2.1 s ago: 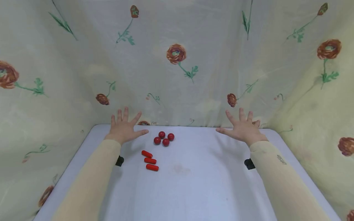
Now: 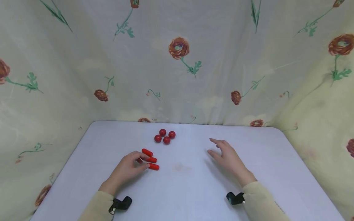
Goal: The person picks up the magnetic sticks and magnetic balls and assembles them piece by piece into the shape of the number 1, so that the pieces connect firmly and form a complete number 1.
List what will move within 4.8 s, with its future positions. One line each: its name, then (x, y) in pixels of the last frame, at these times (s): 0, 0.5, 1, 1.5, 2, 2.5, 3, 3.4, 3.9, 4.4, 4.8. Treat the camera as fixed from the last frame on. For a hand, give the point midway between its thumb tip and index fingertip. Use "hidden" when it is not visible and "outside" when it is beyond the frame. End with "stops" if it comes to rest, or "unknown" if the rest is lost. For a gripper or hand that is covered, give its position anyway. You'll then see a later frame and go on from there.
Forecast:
red magnetic ball: (166, 140) (166, 140) (166, 140) (166, 140) (167, 143) (183, 147) (193, 151) stops
orange-red magnetic stick: (153, 167) (153, 167) (153, 167) (153, 167) (153, 167) (153, 167) (153, 167) (154, 166) (154, 167) (170, 165) (179, 160)
left hand: (155, 159) (158, 163) (157, 163) (157, 163) (157, 163) (157, 163) (157, 163) (157, 164) (158, 164) (174, 163) (182, 159)
right hand: (210, 143) (194, 141) (177, 138) (170, 138) (170, 141) (185, 145) (195, 148) stops

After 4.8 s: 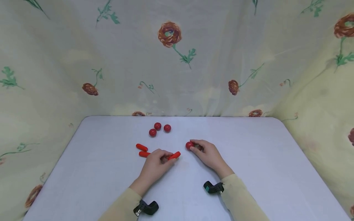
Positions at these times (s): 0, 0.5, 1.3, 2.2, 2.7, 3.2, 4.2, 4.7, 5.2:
red magnetic ball: (153, 133) (153, 133) (153, 133) (153, 133) (153, 133) (153, 133) (155, 131) (161, 142) (168, 153)
orange-red magnetic stick: (174, 156) (180, 153) (182, 151) stops
left hand: (178, 155) (184, 151) (186, 151) (187, 151) (174, 139) (157, 129) (161, 130) (167, 140) (174, 150)

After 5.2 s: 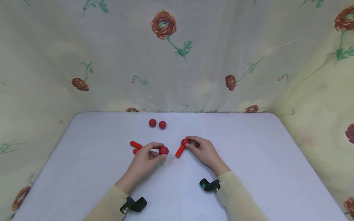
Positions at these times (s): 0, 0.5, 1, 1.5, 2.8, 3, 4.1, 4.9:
red magnetic ball: (164, 151) (168, 157) (170, 158) (171, 160) (174, 159) (175, 159) (176, 160) (177, 157)
left hand: (170, 148) (173, 153) (175, 155) (176, 156) (178, 157) (178, 157) (179, 157) (168, 155)

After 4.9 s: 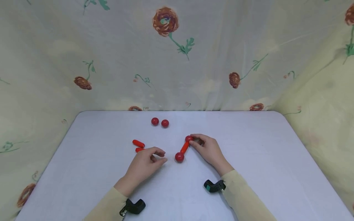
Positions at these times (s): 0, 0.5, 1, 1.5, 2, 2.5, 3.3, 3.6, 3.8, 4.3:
orange-red magnetic stick: (140, 150) (140, 150) (143, 151) (144, 152) (143, 152) (149, 154) (162, 161) (165, 162) (168, 164) (170, 164)
left hand: (170, 154) (149, 149) (148, 149) (149, 150) (150, 151) (155, 152) (167, 159) (171, 160) (173, 161) (175, 161)

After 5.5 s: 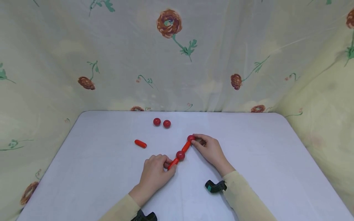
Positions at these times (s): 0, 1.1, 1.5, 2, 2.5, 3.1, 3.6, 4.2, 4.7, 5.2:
red magnetic ball: (157, 122) (157, 122) (157, 122) (157, 122) (157, 122) (157, 122) (156, 122) (149, 128) (149, 147) (160, 164)
left hand: (178, 162) (179, 160) (179, 160) (179, 160) (171, 145) (161, 120) (163, 121) (156, 126) (157, 144) (166, 160)
right hand: (195, 137) (186, 153) stops

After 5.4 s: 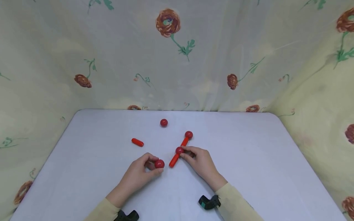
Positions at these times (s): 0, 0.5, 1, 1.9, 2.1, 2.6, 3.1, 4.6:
red magnetic ball: (159, 165) (162, 166) (163, 167) (167, 169) stops
left hand: (166, 162) (168, 164) (169, 165) (173, 167) (174, 167) (175, 168) (175, 168) (154, 123)

